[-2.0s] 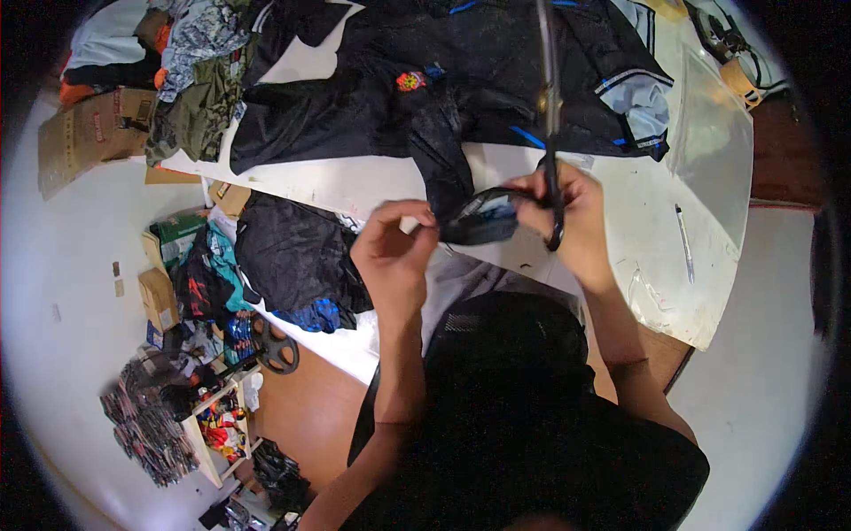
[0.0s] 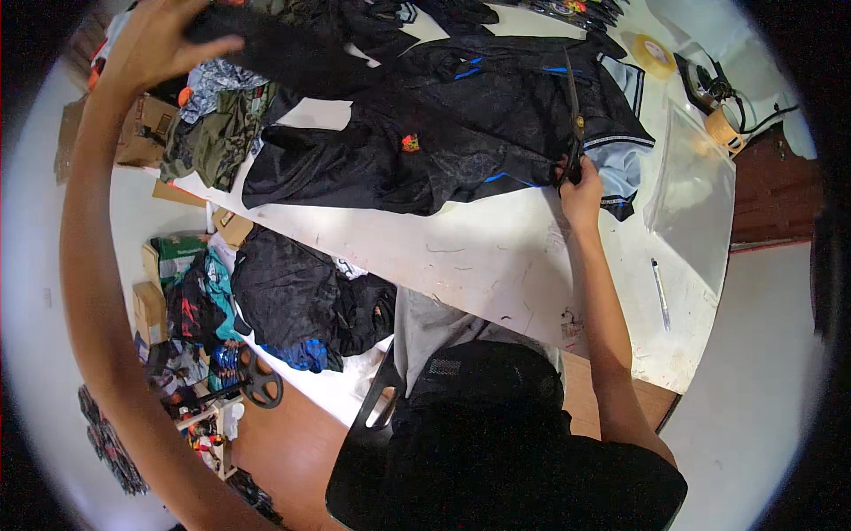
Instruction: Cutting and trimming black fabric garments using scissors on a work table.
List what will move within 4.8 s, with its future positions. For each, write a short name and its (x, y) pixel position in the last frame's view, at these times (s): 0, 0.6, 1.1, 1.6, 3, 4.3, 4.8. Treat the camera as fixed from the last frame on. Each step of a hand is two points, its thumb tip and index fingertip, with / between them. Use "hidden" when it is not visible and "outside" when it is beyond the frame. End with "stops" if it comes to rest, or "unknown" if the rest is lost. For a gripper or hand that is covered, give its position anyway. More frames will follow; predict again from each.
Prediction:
large black-handled scissors: (578, 122) (584, 113) (592, 113) (599, 123) (555, 136) (541, 136) (473, 174)
black long-sleeve shirt with blue stripes: (485, 126) (488, 112) (489, 104) (484, 96) (476, 199) (483, 196) (470, 196)
left hand: (219, 29)/outside (160, 25)/(157, 17) outside (55, 146)/(79, 133) (419, 283)/(406, 286) (262, 290)/(267, 284) (381, 281)/(366, 265)
right hand: (566, 174)/(569, 160) (559, 160)/(562, 155) (563, 153)/(567, 152) (578, 159)/(585, 166) (544, 174)/(564, 174) (531, 184)/(540, 178) (480, 230)/(489, 230)

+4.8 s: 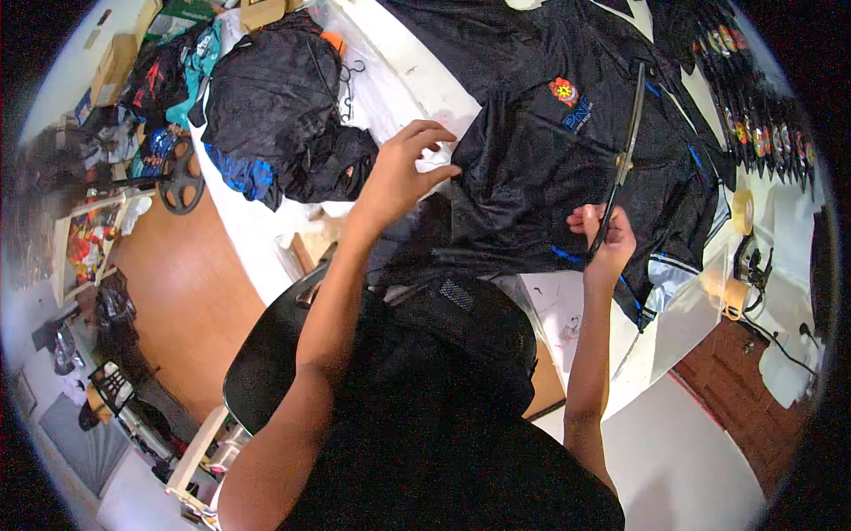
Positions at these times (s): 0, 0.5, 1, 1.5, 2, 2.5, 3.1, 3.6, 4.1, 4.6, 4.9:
large black-handled scissors: (622, 165) (545, 215) (542, 228) (529, 232) (531, 225) (537, 227) (609, 182) (646, 146) (627, 115) (682, 130) (692, 153)
black long-sleeve shirt with blue stripes: (585, 166) (581, 167) (581, 168) (575, 165) (577, 165) (576, 167) (579, 166) (615, 165) (625, 147) (624, 127) (625, 135)
left hand: (457, 168)/(452, 140) (437, 165)/(438, 164) (443, 170)/(445, 168) (440, 173)/(443, 169) (444, 180)/(445, 176) (443, 178)/(444, 175) (340, 183)/(335, 161) (565, 132)/(557, 82) (558, 79)/(562, 36) (594, 22)/(582, 0) (693, 124)/(703, 111)
right hand: (586, 207)/(590, 212) (549, 281)/(561, 284) (571, 278)/(578, 291) (573, 280)/(578, 299) (570, 271)/(588, 293) (560, 284)/(584, 296) (630, 249)/(622, 268) (613, 164)/(612, 191) (594, 133)/(589, 162) (654, 121)/(640, 141) (666, 136)/(654, 153)

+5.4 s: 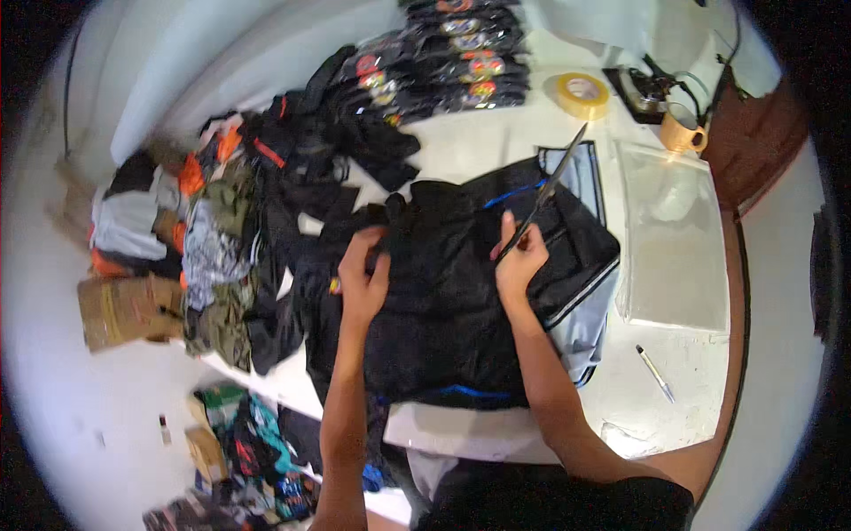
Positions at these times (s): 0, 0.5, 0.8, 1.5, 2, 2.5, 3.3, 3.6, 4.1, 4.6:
large black-handled scissors: (547, 191) (498, 190) (460, 196) (370, 252) (349, 278) (342, 305) (360, 300) (402, 297) (412, 325) (437, 305)
black long-sleeve shirt with blue stripes: (445, 299) (434, 321) (435, 317) (408, 346) (387, 367) (363, 401) (336, 437) (335, 442) (348, 437) (347, 439)
left hand: (378, 255)/(378, 238) (421, 263)/(406, 268) (406, 272)/(404, 275) (362, 352)/(357, 344) (324, 389)/(340, 376) (293, 414)/(301, 403) (313, 461)/(331, 448) (341, 435)/(342, 431) (360, 435)/(367, 416) (353, 445)/(352, 424)
right hand: (508, 215)/(508, 237) (472, 229)/(484, 250) (446, 246)/(464, 251) (387, 322)/(397, 310) (381, 361)/(393, 338) (394, 398)/(402, 367) (399, 409)/(411, 380) (405, 419)/(441, 398) (387, 427)/(425, 424) (403, 417)/(446, 404)

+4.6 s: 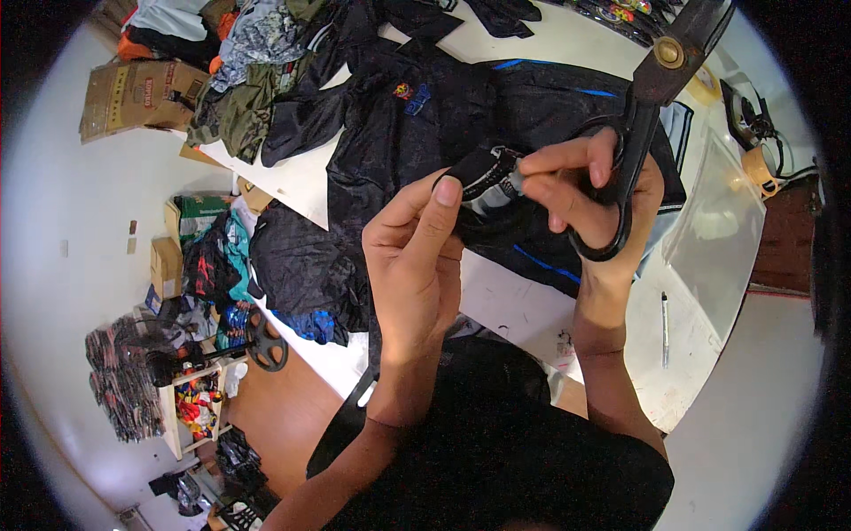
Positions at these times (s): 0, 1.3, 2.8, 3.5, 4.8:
large black-handled scissors: (665, 60) (655, 64) (622, 36) (581, 39) (466, 172)
black long-sleeve shirt with blue stripes: (499, 139) (499, 144) (503, 141) (497, 142) (476, 154)
left hand: (440, 195)/(453, 164) (467, 191)/(477, 170) (473, 196)/(476, 174) (502, 213)/(511, 196) (226, 138)/(233, 107)
right hand: (529, 179)/(591, 182) (519, 173)/(577, 180) (559, 162)/(603, 164) (520, 180)/(570, 178) (552, 318)/(530, 199)

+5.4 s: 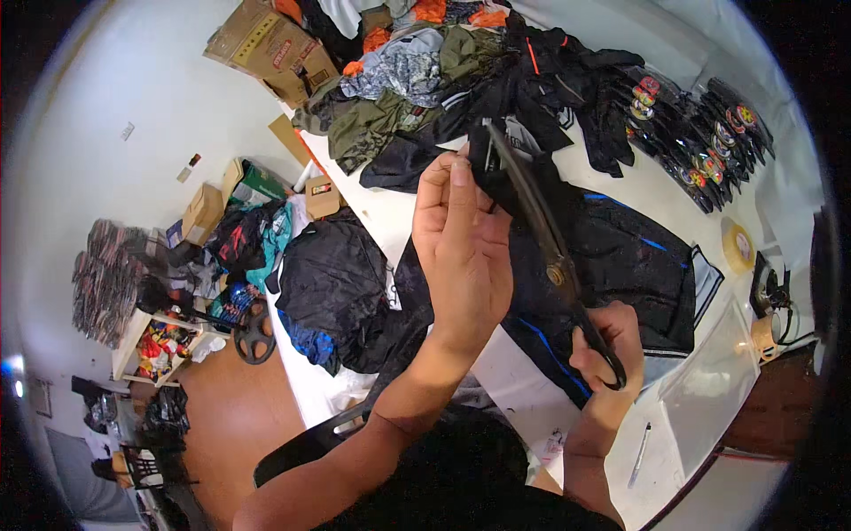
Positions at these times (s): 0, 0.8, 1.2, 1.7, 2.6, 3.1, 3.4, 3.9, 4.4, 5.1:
large black-handled scissors: (560, 271) (610, 226) (548, 258) (571, 294) (523, 206) (584, 202) (663, 295) (671, 317) (599, 230) (636, 212)
black long-sleeve shirt with blue stripes: (545, 259) (568, 256) (568, 256) (568, 256) (568, 256) (568, 256) (543, 262) (539, 263) (556, 265) (565, 263)
left hand: (456, 169)/(466, 152) (545, 302)/(553, 278) (534, 260)/(564, 235) (551, 285)/(584, 270) (494, 201)/(518, 179) (538, 266)/(541, 259) (552, 409)/(557, 399) (538, 406)/(541, 396) (514, 286)/(521, 283) (512, 263)/(517, 249)
right hand: (579, 361)/(592, 350) (625, 333)/(593, 315) (527, 385)/(548, 334) (591, 300)/(597, 283) (566, 308)/(525, 274) (577, 294)/(574, 277) (655, 263)/(635, 287) (679, 276)/(646, 293) (565, 297)/(589, 300) (564, 302)/(590, 294)

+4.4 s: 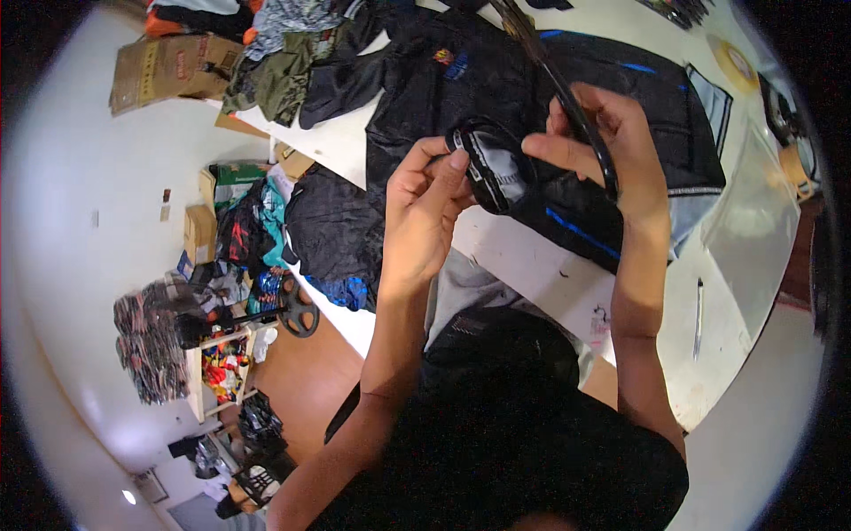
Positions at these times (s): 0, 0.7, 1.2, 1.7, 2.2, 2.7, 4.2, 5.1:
large black-handled scissors: (535, 50) (569, 10) (647, 24) (697, 41) (675, 37) (712, 48) (654, 33) (646, 23)
black long-sleeve shirt with blue stripes: (532, 119) (538, 113) (540, 109) stops
left hand: (461, 158)/(469, 151) (420, 133)/(423, 113) (480, 150)/(454, 117) (475, 152)/(436, 129) (506, 157)/(473, 137) (489, 157)/(460, 143) (503, 150)/(481, 108) (513, 155)/(495, 109)
right hand: (528, 148)/(565, 143) (526, 155)/(558, 134) (538, 155)/(590, 150) (557, 156)/(621, 162) (547, 151)/(603, 164) (565, 153)/(625, 174) (544, 128)/(587, 139) (550, 133)/(593, 148)

